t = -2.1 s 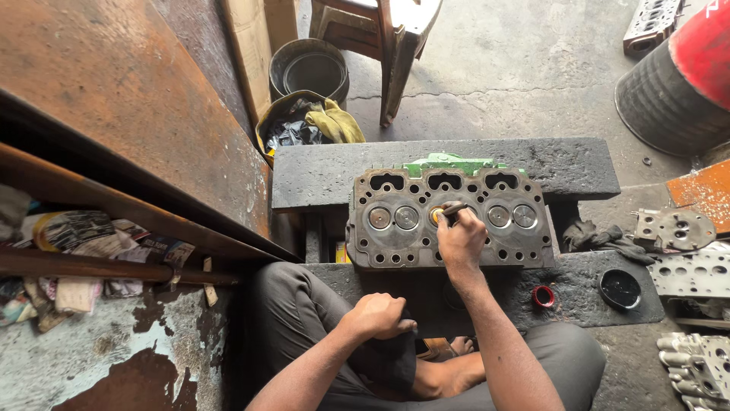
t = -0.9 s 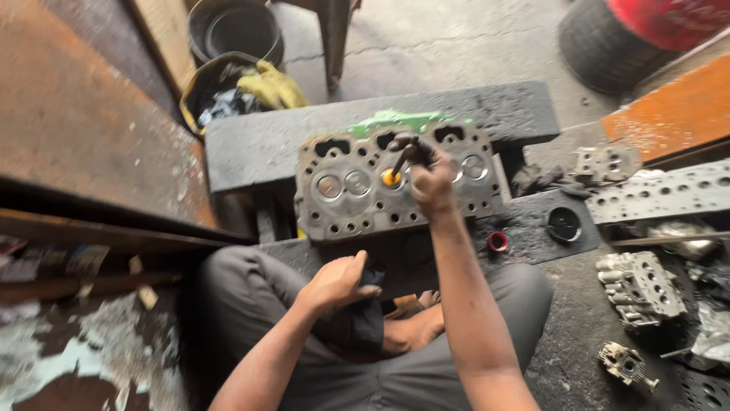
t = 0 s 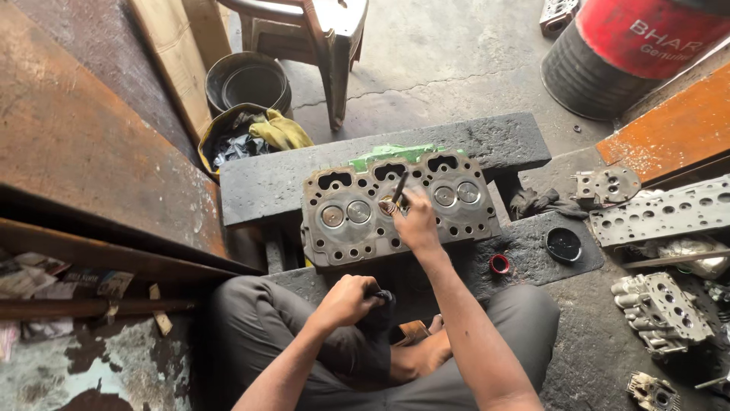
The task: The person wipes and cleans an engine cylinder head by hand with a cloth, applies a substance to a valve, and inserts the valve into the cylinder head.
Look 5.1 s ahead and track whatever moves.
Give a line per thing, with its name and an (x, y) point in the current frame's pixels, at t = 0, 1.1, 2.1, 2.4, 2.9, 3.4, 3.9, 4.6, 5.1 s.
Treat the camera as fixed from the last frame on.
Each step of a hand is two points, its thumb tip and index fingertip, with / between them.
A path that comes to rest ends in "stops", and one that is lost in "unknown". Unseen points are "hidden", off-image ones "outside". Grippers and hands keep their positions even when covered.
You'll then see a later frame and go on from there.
lapping stick with orange suction cup: (399, 191) (454, 271) (554, 275) (480, 286) (483, 272) (471, 266) (464, 254) stops
steel engine valve: (388, 207) (397, 314) (459, 269) (413, 276) (386, 282) (385, 284) (385, 286) (350, 253) (356, 265)
dark wiping cloth: (372, 325) (397, 339) (370, 309) (356, 302) stops
left hand: (381, 302)/(377, 293) (398, 328)/(402, 317) (377, 304)/(380, 296) (401, 298)/(408, 279) (388, 285)/(389, 278) (392, 290)/(385, 281) (392, 291)/(389, 286) (359, 261)/(358, 248) (365, 275)/(367, 267)
right hand: (388, 204)/(394, 196) (434, 274)/(428, 289) (529, 266)/(507, 273) (469, 273)/(455, 282) (460, 275)/(462, 290) (456, 273)/(464, 278) (424, 301)/(423, 290) (417, 312)/(412, 267) (388, 329)/(399, 276)

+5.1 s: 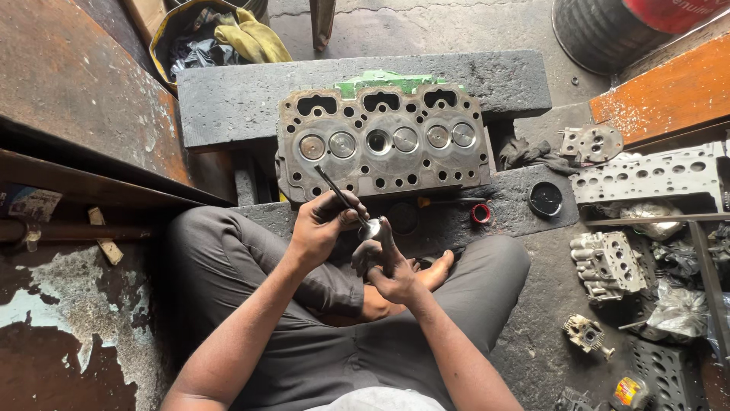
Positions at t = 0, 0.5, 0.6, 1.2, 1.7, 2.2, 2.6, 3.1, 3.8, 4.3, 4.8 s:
steel engine valve: (346, 201) (345, 203) (349, 205) (350, 204) (356, 208) (358, 208) (353, 204) (359, 205) stops
left hand: (354, 212)/(357, 204) (355, 216)/(357, 207) (358, 219)/(361, 210) (355, 218)/(361, 209) (362, 221)/(366, 207) (366, 220)/(367, 206) (363, 215)/(363, 204) (371, 217)/(365, 207) (370, 215)/(366, 208) (370, 214)/(366, 209) (376, 215)/(366, 214)
right hand: (371, 269)/(390, 216) (377, 261)/(392, 213) (377, 259)/(388, 212) (380, 252)/(399, 210) (376, 253)/(391, 219) (382, 255)/(381, 231) (383, 255)/(395, 218) (385, 251)/(392, 223) (382, 252)/(391, 220) (381, 252)/(382, 232) (383, 250)/(390, 217)

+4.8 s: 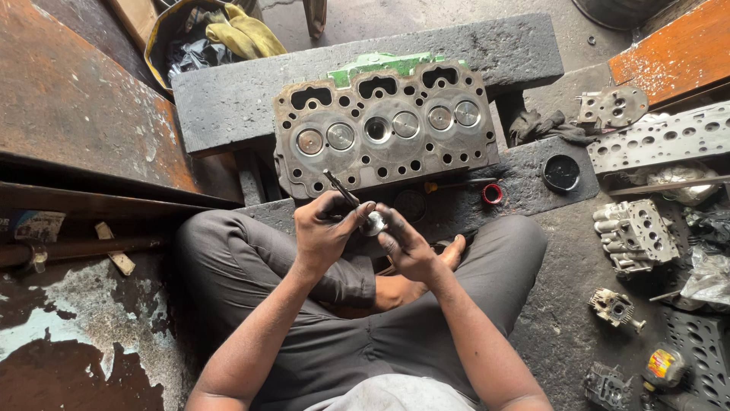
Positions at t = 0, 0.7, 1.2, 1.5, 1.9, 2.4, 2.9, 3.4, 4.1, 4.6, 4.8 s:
steel engine valve: (351, 199) (348, 205) (343, 203) (343, 203) (260, 173) (258, 169) (257, 168) (257, 167) (276, 164) (285, 165) (286, 166)
left hand: (369, 207)/(359, 206) (367, 204)/(356, 210) (365, 202)/(352, 213) (364, 203)/(352, 209) (281, 167)/(274, 169) (270, 165)/(269, 164) (268, 166)/(268, 163) (270, 166)/(267, 157) (292, 167)/(286, 158) (302, 169)/(295, 162) (303, 170)/(296, 163)
right hand: (385, 241)/(388, 207) (385, 247)/(383, 212) (382, 247)/(378, 222) (382, 246)/(374, 221) (371, 247)/(366, 203) (357, 231)/(357, 187) (359, 241)/(346, 197) (358, 252)/(349, 202) (492, 217)/(469, 190) (507, 212)/(498, 192) (506, 214)/(494, 192)

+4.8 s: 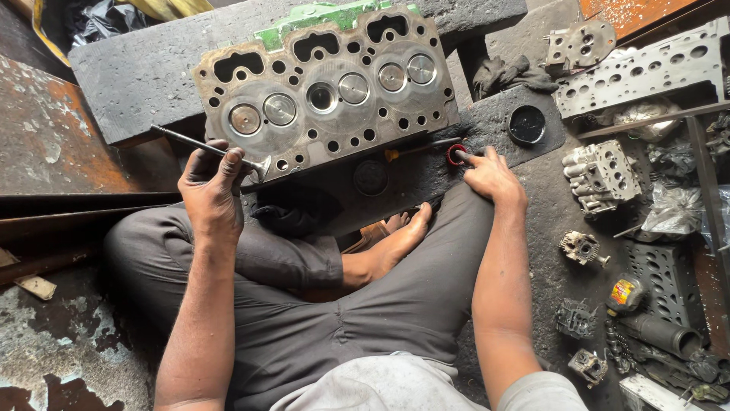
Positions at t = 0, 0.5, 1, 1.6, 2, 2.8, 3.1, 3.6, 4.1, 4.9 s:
steel engine valve: (213, 150) (216, 149) (259, 163) (299, 194) (300, 194) (298, 193) (294, 190) (332, 221) (372, 198) (488, 155)
left hand: (235, 152)/(226, 144) (240, 153)/(231, 145) (282, 173)/(273, 151) (315, 206)/(316, 187) (312, 210)/(318, 192) (308, 206)/(313, 195) (305, 205)/(309, 192) (327, 229)/(329, 216) (343, 235)/(345, 216) (316, 239)/(291, 229)
right hand: (473, 177)/(460, 153) (472, 181)/(462, 153) (419, 221)/(412, 167) (378, 261)/(351, 207) (382, 250)/(347, 202) (369, 246)/(342, 203) (381, 231)/(361, 186) (357, 225)/(361, 169) (387, 192)/(428, 152) (494, 153)/(545, 128)

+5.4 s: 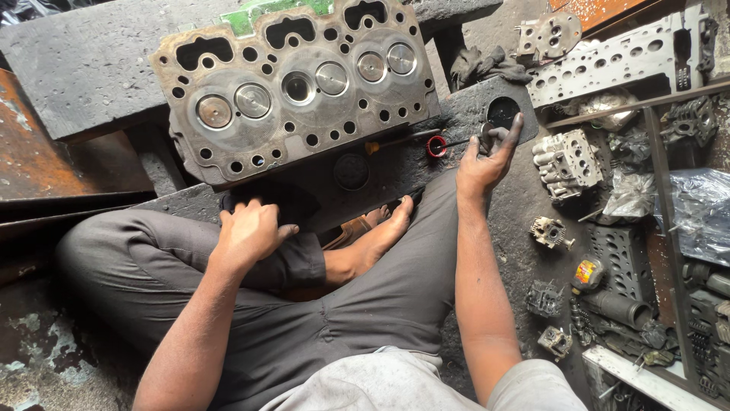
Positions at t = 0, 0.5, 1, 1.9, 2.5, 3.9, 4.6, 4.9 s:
lapping stick with orange suction cup: (404, 139) (404, 139) (404, 139) (404, 139) (404, 139) (367, 201) (350, 238) (351, 286)
steel engine valve: (465, 142) (402, 103) (319, 83) (299, 81) stops
dark wiping cloth: (276, 202) (276, 202) (274, 212) (272, 233) (297, 272) (289, 213) (326, 232) (318, 278)
left hand: (295, 231)/(270, 220) (272, 223)/(267, 201) (289, 222)/(274, 218) (285, 200)/(292, 208) (258, 217)/(277, 217) (264, 199)/(290, 175) (322, 210)/(328, 187) (323, 245)/(343, 228)
right hand: (472, 140)/(522, 118) (424, 110)/(510, 94) (319, 86)/(352, 53) (350, 166)/(338, 118) (304, 292)/(294, 280) (348, 201)/(354, 174) (327, 227)/(320, 220) (353, 251)/(332, 265)

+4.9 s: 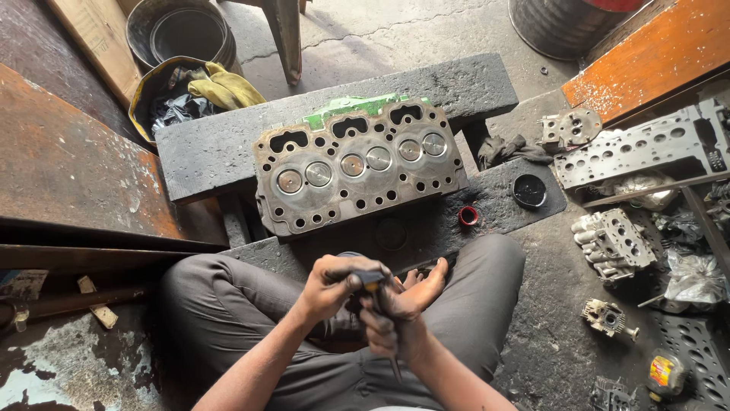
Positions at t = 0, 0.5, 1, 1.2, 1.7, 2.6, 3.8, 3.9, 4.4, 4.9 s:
lapping stick with orange suction cup: (384, 325) (392, 307) (404, 295) (410, 288) (416, 277) (397, 309) (381, 282) (382, 288) (375, 290) (391, 260)
dark wiping cloth: (356, 283) (352, 275) (352, 271) (352, 271) (357, 276) (351, 267) (349, 287) (350, 289) (349, 296) (349, 283)
left hand: (361, 280)/(378, 270) (351, 276)/(363, 263) (353, 268)/(355, 261) (358, 265)/(354, 261) (364, 261)/(360, 257) (365, 271)/(364, 259) (360, 260)/(365, 255) (360, 263)/(364, 259) (359, 267)/(366, 259) (352, 243)/(362, 241)
right hand: (387, 295)/(368, 307) (380, 282)/(364, 285) (382, 297)/(376, 257) (383, 285)/(375, 249) (382, 284)/(384, 253) (392, 269)/(373, 291) (370, 288)/(365, 257) (373, 283)/(360, 267) (376, 280)/(361, 286) (382, 267)/(371, 239)

